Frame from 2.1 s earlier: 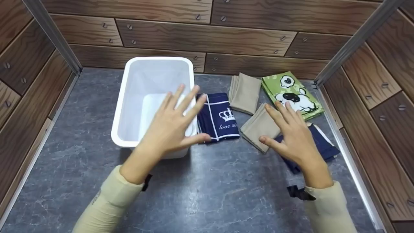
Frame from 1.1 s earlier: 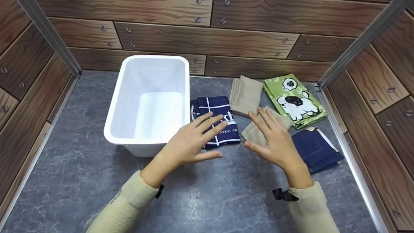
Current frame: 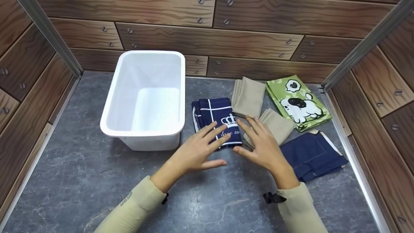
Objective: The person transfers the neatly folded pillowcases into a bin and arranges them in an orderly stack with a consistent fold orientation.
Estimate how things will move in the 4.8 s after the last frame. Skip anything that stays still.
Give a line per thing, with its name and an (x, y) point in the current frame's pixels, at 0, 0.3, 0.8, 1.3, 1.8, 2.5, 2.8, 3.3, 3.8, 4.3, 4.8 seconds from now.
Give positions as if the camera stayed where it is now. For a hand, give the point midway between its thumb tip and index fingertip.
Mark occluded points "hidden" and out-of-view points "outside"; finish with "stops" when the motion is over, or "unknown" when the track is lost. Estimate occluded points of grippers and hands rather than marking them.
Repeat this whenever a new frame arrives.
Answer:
navy pillowcase with crown print: (217, 122) (217, 122) (217, 122) (217, 122) (216, 123) (216, 126) (216, 128) (217, 131) stops
left hand: (234, 152) (230, 151) (226, 150) (225, 152) unknown
right hand: (241, 137) (237, 141) (230, 146) (226, 146) (224, 148) (223, 154) (223, 157) (223, 161) (226, 160) (241, 145) (252, 138)

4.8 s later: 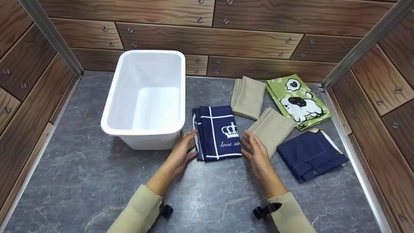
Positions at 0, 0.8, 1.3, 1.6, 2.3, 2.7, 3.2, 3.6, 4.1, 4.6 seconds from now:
navy pillowcase with crown print: (217, 133) (217, 133) (216, 134) (217, 135) (217, 136) (217, 140) (218, 143) stops
left hand: (202, 135) (205, 133) (202, 132) (203, 132) (204, 132) (205, 131) (205, 132) (208, 133) (215, 141) (215, 144)
right hand: (253, 137) (252, 135) (251, 136) (252, 136) (251, 136) (249, 135) (248, 135) (245, 137) (244, 139) (241, 144)

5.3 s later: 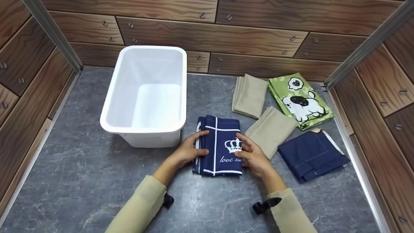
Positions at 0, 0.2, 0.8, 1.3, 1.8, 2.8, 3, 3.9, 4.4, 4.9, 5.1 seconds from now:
navy pillowcase with crown print: (218, 145) (218, 145) (222, 142) (225, 137) (229, 132) (230, 118) (225, 114) (203, 102) (187, 95) (176, 91) (174, 89)
left hand: (215, 144) (214, 145) (217, 142) (219, 137) (223, 130) (223, 116) (218, 113) (194, 102) (177, 95) (167, 92) (164, 90)
right hand: (241, 146) (242, 146) (246, 144) (250, 140) (256, 134) (259, 122) (256, 118) (234, 103) (218, 96) (208, 93) (204, 91)

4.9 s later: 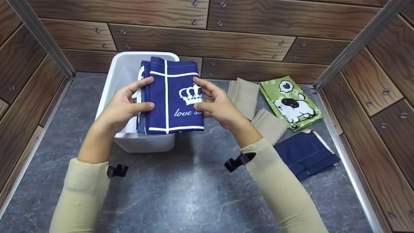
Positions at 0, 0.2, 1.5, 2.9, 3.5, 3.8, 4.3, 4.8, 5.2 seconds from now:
navy pillowcase with crown print: (170, 96) (167, 94) (148, 90) (143, 90) (143, 90) (143, 89) (144, 89) (144, 87) (149, 112)
left hand: (161, 97) (158, 95) (143, 92) (138, 92) (139, 91) (139, 89) stops
right hand: (201, 97) (197, 95) (179, 91) (173, 91) (173, 90) (173, 89) (174, 89) (174, 88) (180, 86)

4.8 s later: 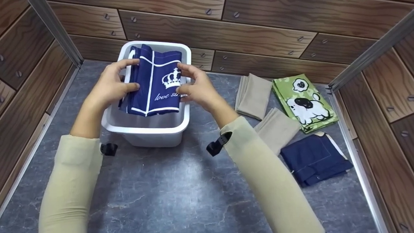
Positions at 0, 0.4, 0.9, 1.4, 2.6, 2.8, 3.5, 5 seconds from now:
navy pillowcase with crown print: (153, 80) (175, 109) stops
white plastic bin: (149, 90) (149, 90) (149, 90) (151, 91) (172, 93) stops
left hand: (147, 79) (146, 80) (137, 79) (140, 87) (163, 90) (170, 92) (249, 151) (261, 155)
right hand: (185, 83) (191, 81) (192, 84) (195, 91) (218, 96) (231, 100) (272, 132) (268, 151)

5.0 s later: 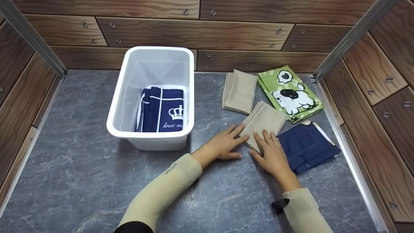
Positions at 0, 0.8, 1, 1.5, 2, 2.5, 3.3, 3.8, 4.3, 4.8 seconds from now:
folded beige pillowcase: (261, 126) (257, 131) (254, 133) (250, 139) (244, 142) (242, 142) (235, 143) (228, 142) stops
left hand: (250, 148) (246, 155) (244, 158) (242, 165) (239, 170) (238, 171) (235, 159) (225, 160) (225, 140) (223, 135)
right hand: (257, 144) (254, 150) (253, 152) (248, 156) (243, 154) (244, 145) (242, 148) (235, 147) (252, 138) (249, 136)

